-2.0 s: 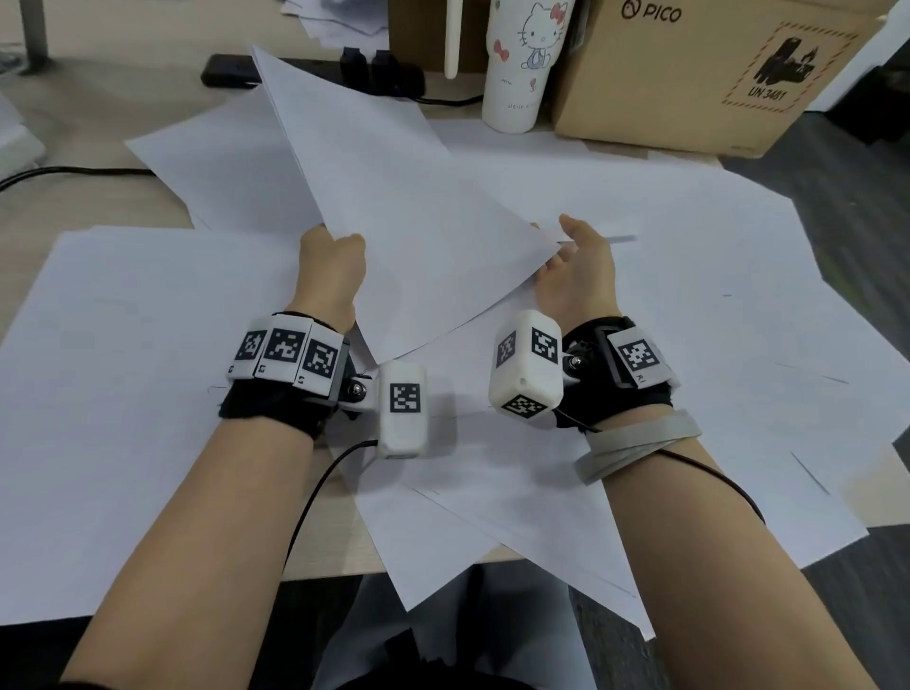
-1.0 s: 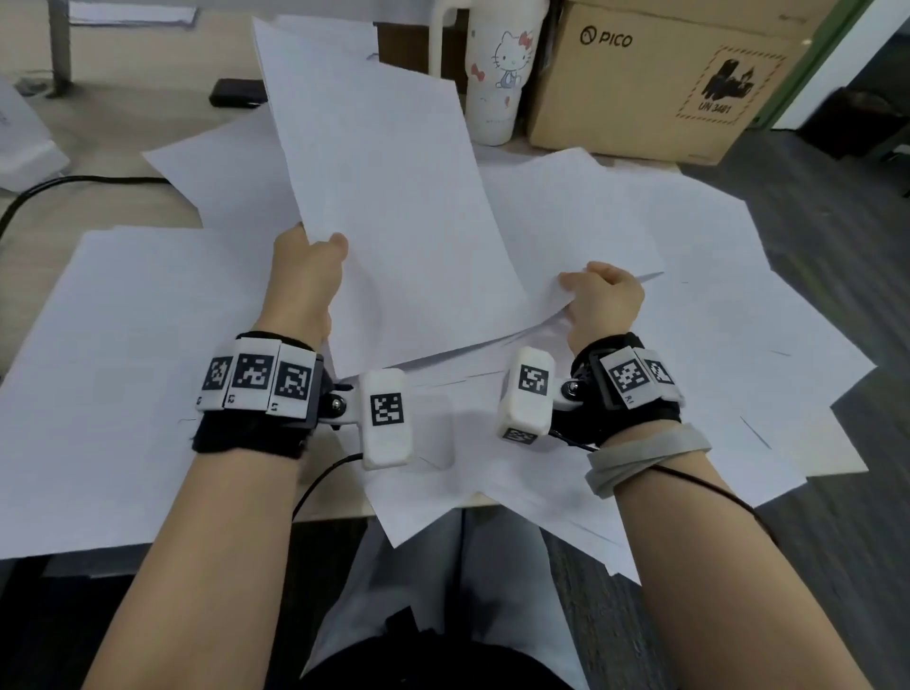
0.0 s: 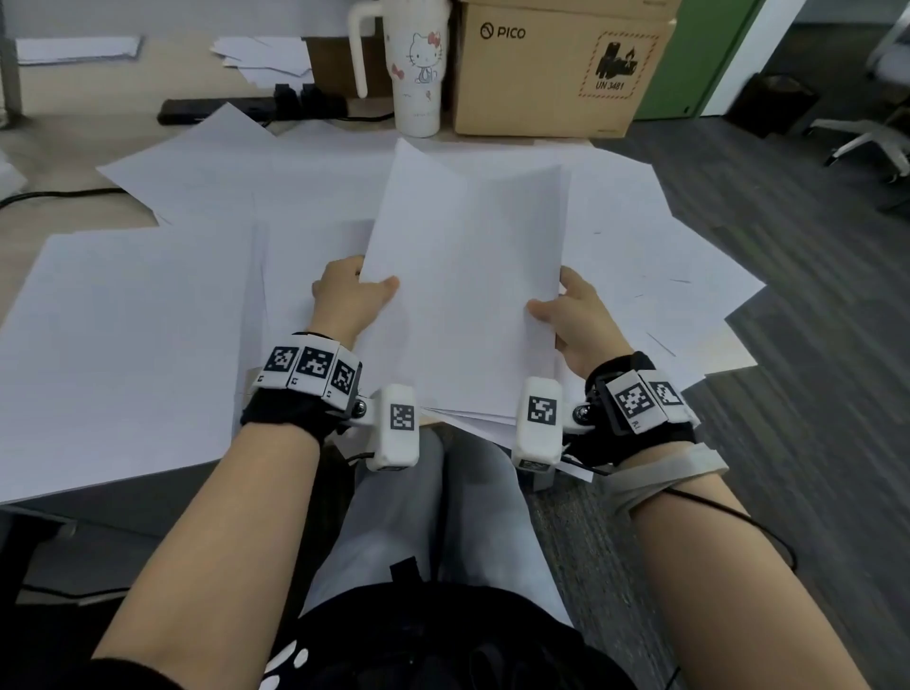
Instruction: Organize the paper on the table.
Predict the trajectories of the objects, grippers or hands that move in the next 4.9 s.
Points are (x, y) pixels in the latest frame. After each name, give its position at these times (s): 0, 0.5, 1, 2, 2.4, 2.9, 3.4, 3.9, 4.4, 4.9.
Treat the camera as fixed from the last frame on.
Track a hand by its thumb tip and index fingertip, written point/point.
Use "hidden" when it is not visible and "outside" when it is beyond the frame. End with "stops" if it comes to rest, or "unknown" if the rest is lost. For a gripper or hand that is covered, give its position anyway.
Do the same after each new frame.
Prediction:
stack of white paper: (462, 285) (477, 135) (474, 147) (203, 171) (199, 190) (287, 165) (330, 160) (177, 158) (188, 226) (196, 217)
white paper sheet: hidden hidden hidden (396, 247) (383, 233) (442, 162) hidden hidden hidden hidden
white paper sheet: hidden hidden hidden hidden hidden hidden hidden (377, 303) (361, 298) (361, 277)
left hand: (402, 276)/(394, 281) (379, 206)/(338, 144) (405, 250)/(404, 239) (206, 264)/(204, 260) (207, 275)/(202, 269) (243, 238)/(243, 235) (257, 201)/(263, 199) (133, 207)/(136, 204) (161, 272)/(169, 273) (152, 261)/(158, 259)
right hand: (531, 307)/(525, 270) (561, 223)/(564, 182) (513, 257)/(517, 249) (424, 282)/(449, 267) (429, 295)/(415, 290) (480, 266)/(467, 256) (475, 294)/(451, 271) (418, 286)/(412, 281) (380, 307)/(377, 278) (408, 289)/(380, 275)

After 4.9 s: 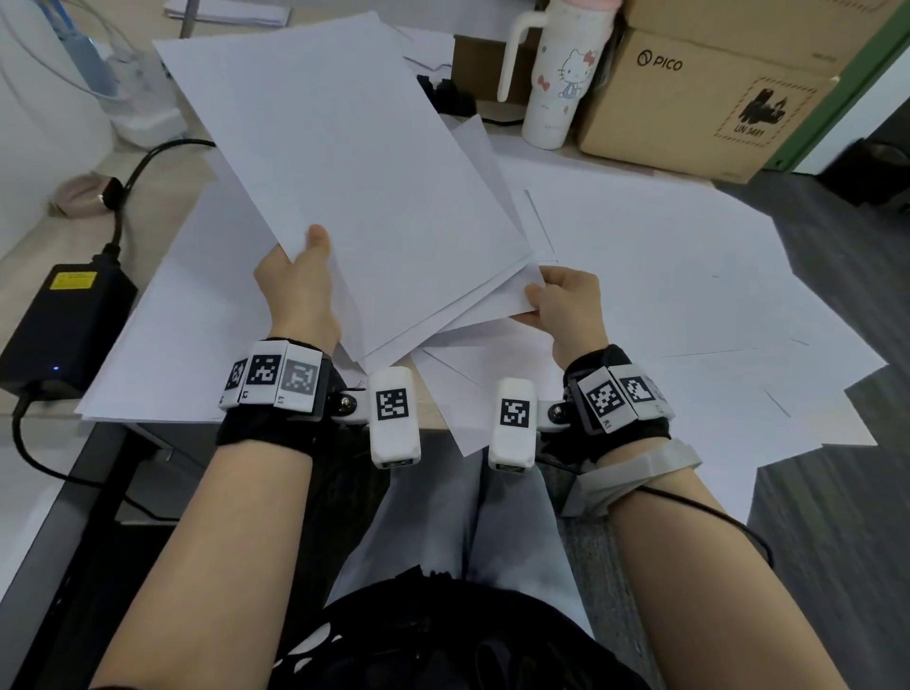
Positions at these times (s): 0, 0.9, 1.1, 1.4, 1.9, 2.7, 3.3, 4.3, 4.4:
stack of white paper: (367, 192) (560, 293) (567, 309) (562, 309) (617, 195) (694, 204) (662, 220) (577, 247) (570, 253)
left hand: (322, 225)/(322, 225) (500, 290)/(493, 283) (501, 306)/(499, 292) (489, 309)/(443, 273) (498, 233)/(496, 240) (594, 197)/(577, 171) (556, 223)/(540, 228) (471, 227)/(421, 220) (458, 222)/(413, 215)
right hand: (536, 297)/(515, 279) (675, 379)/(658, 363) (664, 352)/(658, 358) (653, 367)/(647, 340) (675, 346)/(675, 308) (713, 304)/(717, 286) (668, 316)/(684, 311) (619, 277)/(624, 277) (610, 279)/(618, 277)

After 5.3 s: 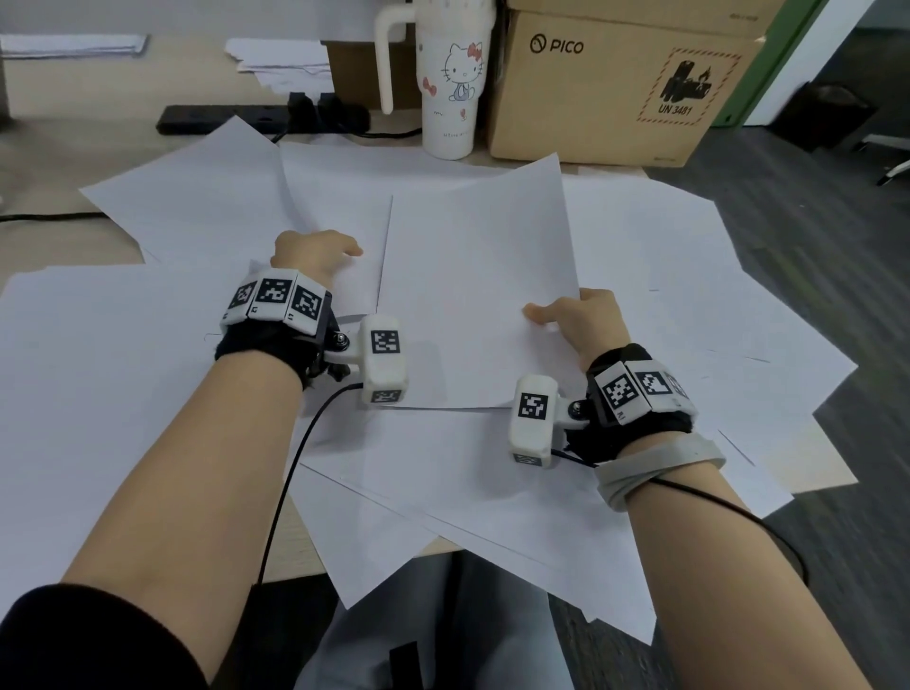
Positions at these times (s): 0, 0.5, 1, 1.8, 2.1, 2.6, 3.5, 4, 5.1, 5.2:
stack of white paper: (476, 292) (480, 292) (481, 313) (477, 299) (484, 249) (507, 188) (513, 301) (520, 309) (527, 344) (525, 342)
white paper sheet: (348, 213) (358, 173) (383, 138) (482, 278) hidden hidden hidden hidden hidden hidden
white paper sheet: hidden hidden hidden hidden hidden hidden (454, 467) (446, 458) (363, 408) (353, 387)
left hand: (360, 250)/(321, 257) (361, 222)/(348, 225) (341, 85)/(317, 51) (408, 316)/(408, 281) (392, 288)/(371, 294) (389, 294)/(381, 248) (355, 366)/(353, 332) (380, 396)/(373, 364) (335, 384)/(329, 371) (359, 429)/(351, 407)
right hand: (528, 312)/(539, 309) (529, 313)/(542, 313) (527, 318)/(542, 321) (535, 311)/(541, 310) (551, 302)/(550, 296) (546, 304)/(553, 283) (557, 356)/(567, 355) (560, 361)/(572, 361) (573, 397)/(586, 388) (573, 397)/(587, 390)

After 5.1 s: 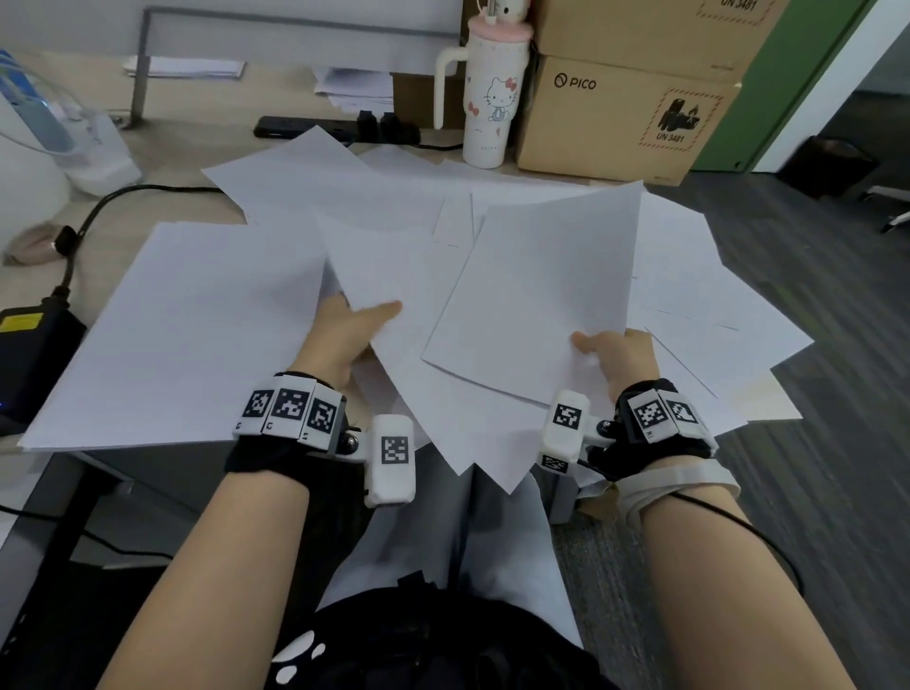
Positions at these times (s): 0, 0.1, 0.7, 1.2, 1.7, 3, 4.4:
stack of white paper: (540, 299) (539, 298) (542, 299) (512, 357) (498, 138) (529, 318) (531, 279)
white paper sheet: (412, 334) (403, 321) (363, 222) (373, 115) hidden hidden hidden
left hand: (398, 306)/(392, 299) (411, 343)/(403, 333) (309, 251)/(320, 257) (258, 118)/(265, 99) (387, 154)/(395, 159) (452, 318)/(460, 316) (472, 268)/(480, 242)
right hand: (575, 339)/(586, 338) (575, 339)/(587, 340) (577, 346)/(591, 344) (563, 351)/(584, 341) (575, 241)/(580, 234) (603, 352)/(612, 365) (582, 348)/(600, 356)

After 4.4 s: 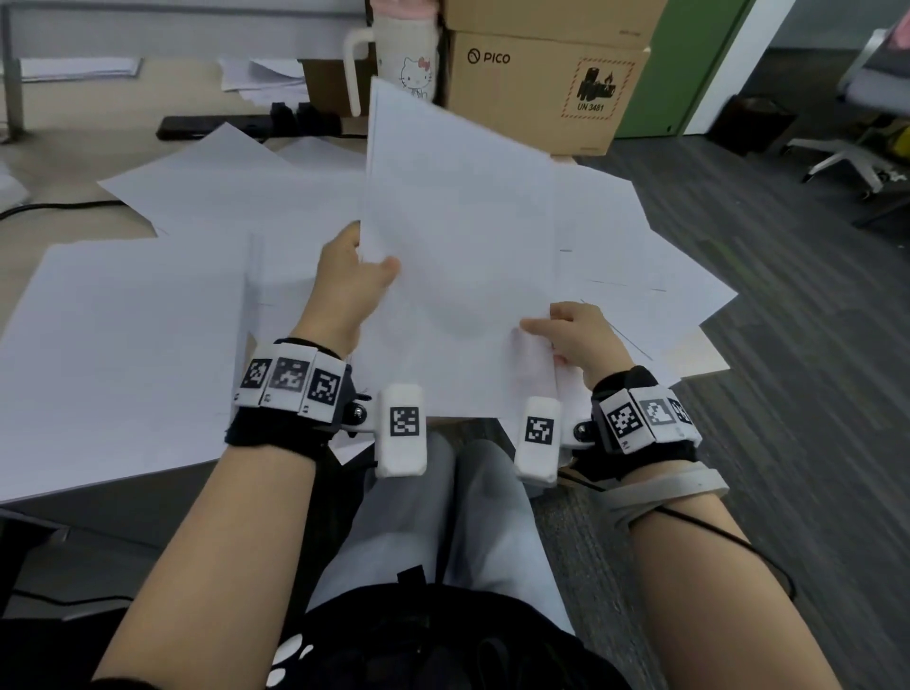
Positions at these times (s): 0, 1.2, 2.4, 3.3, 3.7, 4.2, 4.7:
stack of white paper: (458, 263) (520, 191) (490, 243) stops
left hand: (394, 259)/(399, 231) (392, 221)/(395, 210) (427, 237)/(434, 238) (371, 228)/(334, 209) (377, 222)/(339, 200) (397, 195)/(387, 187) (406, 216)/(407, 212)
right hand: (519, 327)/(536, 332) (574, 252)/(574, 242) (549, 262)/(546, 258) (549, 246)/(555, 233) stops

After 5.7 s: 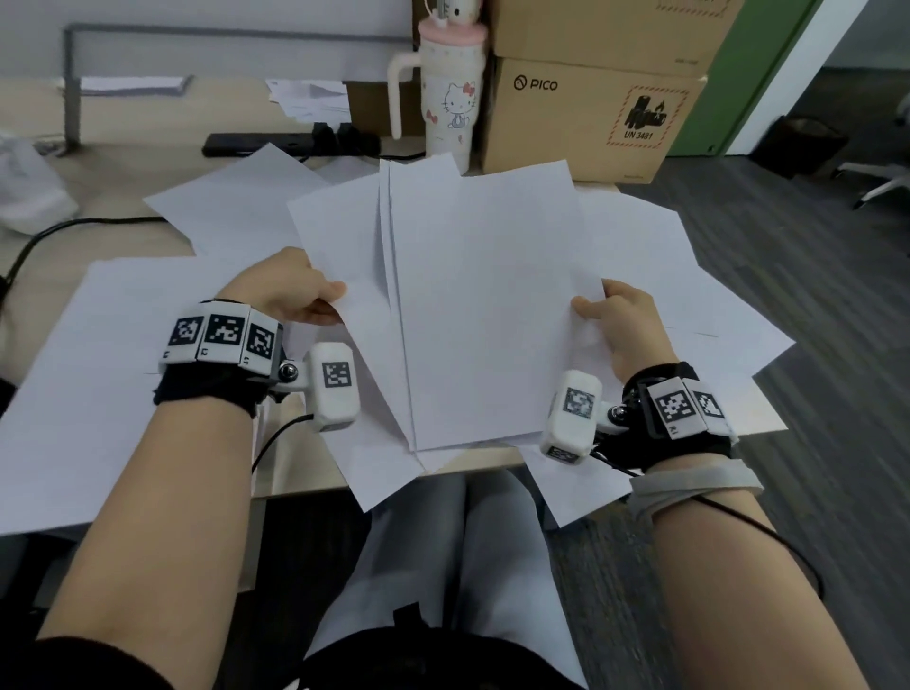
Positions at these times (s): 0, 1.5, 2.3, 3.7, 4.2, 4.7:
stack of white paper: (486, 306) (494, 344) (486, 295) (478, 317) (449, 333) (466, 275)
white paper sheet: (348, 270) (379, 318) (374, 286) hidden hidden hidden
left hand: (342, 288)/(344, 290) (334, 320)/(348, 295) (363, 309)/(321, 284) (370, 318)/(378, 308) (388, 318)/(391, 304) (392, 263)/(393, 245)
right hand: (575, 309)/(564, 295) (570, 347)/(563, 322) (560, 297)/(551, 275) (563, 317)/(565, 310) (532, 323)/(521, 312) (553, 289)/(564, 272)

